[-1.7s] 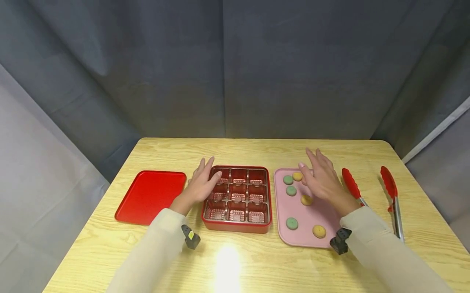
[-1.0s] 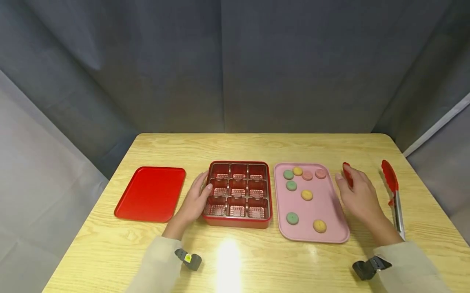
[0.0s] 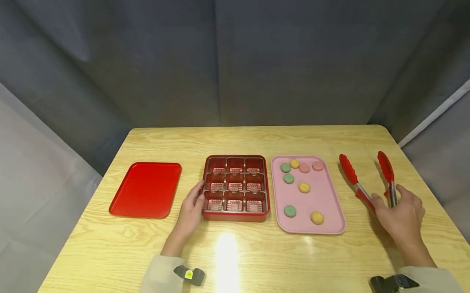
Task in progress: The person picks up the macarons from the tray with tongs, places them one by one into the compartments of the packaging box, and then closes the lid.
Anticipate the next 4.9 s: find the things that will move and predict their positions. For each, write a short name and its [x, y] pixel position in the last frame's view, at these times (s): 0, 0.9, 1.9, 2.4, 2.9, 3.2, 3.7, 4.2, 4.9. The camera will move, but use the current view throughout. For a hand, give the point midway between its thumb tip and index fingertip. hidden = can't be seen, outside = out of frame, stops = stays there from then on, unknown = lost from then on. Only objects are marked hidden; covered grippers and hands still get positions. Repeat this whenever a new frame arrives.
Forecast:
red-tipped metal tongs: [376, 187] [375, 186] [377, 188] [376, 191] [370, 197] [373, 199] [373, 203] [363, 212] [358, 226]
right hand: [389, 190] [377, 194] [378, 201] [381, 204] [377, 209] [380, 213] [383, 212] [373, 218] [373, 231]

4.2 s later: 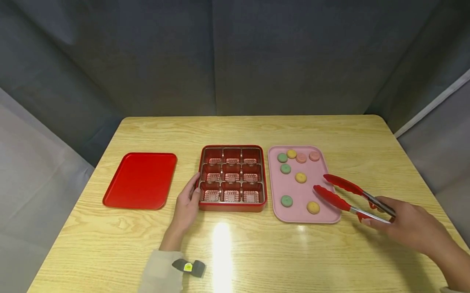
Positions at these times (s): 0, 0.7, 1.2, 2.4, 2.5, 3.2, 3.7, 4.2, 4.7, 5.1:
red-tipped metal tongs: [359, 203] [354, 216] [353, 220] [336, 204] [333, 202] [315, 196] [297, 198] [293, 199] [295, 199] [304, 196]
yellow macaron: [313, 208] [313, 207] [313, 207] [296, 190] [293, 188] [274, 186] [258, 189] [249, 195] [253, 197] [253, 197]
right hand: [368, 208] [368, 221] [366, 224] [347, 212] [345, 210] [329, 202] [313, 203] [307, 204] [310, 203] [318, 201]

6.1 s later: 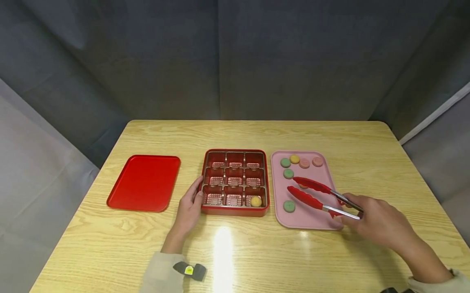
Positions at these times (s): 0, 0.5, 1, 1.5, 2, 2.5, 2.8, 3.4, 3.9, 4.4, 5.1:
red-tipped metal tongs: [329, 200] [336, 199] [336, 199] [335, 198] [336, 199] [331, 196] [326, 194] [311, 192] [286, 194] [274, 199] [272, 201]
yellow macaron: [303, 185] [303, 185] [304, 183] [304, 182] [303, 183] [297, 181] [291, 179] [275, 177] [251, 181] [239, 189] [236, 200]
right hand: [341, 207] [347, 205] [348, 204] [348, 204] [347, 205] [341, 203] [336, 202] [323, 199] [299, 200] [289, 206] [287, 208]

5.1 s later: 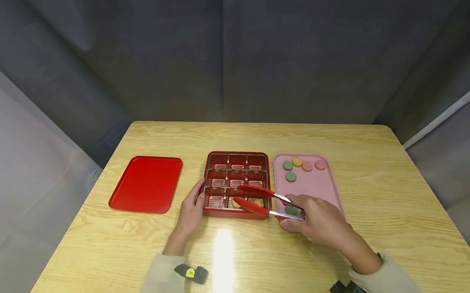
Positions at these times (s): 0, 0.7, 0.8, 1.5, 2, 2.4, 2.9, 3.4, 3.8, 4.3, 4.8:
red-tipped metal tongs: [274, 204] [301, 201] [304, 203] [326, 205] [331, 188] [328, 179] [325, 171] [325, 169] [324, 169] [324, 168] [316, 166]
yellow macaron: [297, 162] [297, 162] [297, 162] [297, 162] [297, 162] [297, 162] [297, 162] [296, 161] [296, 161] [295, 158] [285, 156]
right hand: [289, 211] [314, 208] [317, 209] [338, 211] [344, 193] [341, 185] [339, 177] [338, 175] [338, 175] [338, 173] [330, 171]

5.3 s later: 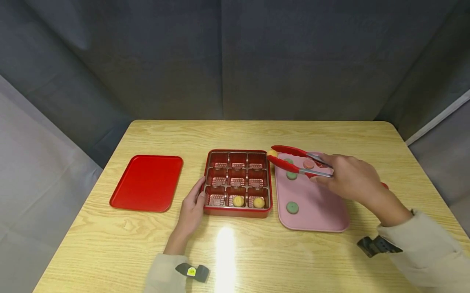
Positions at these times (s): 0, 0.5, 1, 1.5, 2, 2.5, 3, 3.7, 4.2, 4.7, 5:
red-tipped metal tongs: [305, 164] [288, 166] [270, 177] [259, 184] [251, 192] [249, 196] [255, 195] [269, 194] [280, 194] [289, 194] [296, 195]
yellow macaron: [272, 154] [254, 159] [237, 170] [226, 180] [217, 191] [214, 201] stops
right hand: [321, 168] [305, 172] [287, 180] [276, 187] [267, 194] [264, 197] [272, 197] [286, 197] [296, 197] [304, 201] [309, 202]

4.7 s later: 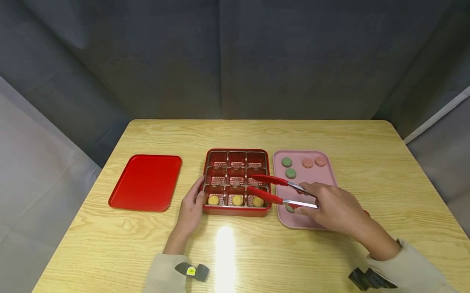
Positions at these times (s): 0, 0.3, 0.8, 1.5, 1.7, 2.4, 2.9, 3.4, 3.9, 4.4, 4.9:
red-tipped metal tongs: [288, 193] [295, 194] [306, 195] [318, 204] [321, 209] [327, 219] [327, 219] [325, 210] [322, 199] [311, 191] [296, 189]
green macaron: [290, 208] [290, 208] [290, 208] [290, 208] [290, 208] [290, 208] [291, 205] [289, 195] [286, 184] [276, 176] [263, 177]
right hand: [303, 200] [308, 201] [320, 201] [333, 209] [334, 214] [339, 222] [341, 223] [337, 215] [334, 206] [322, 199] [309, 195]

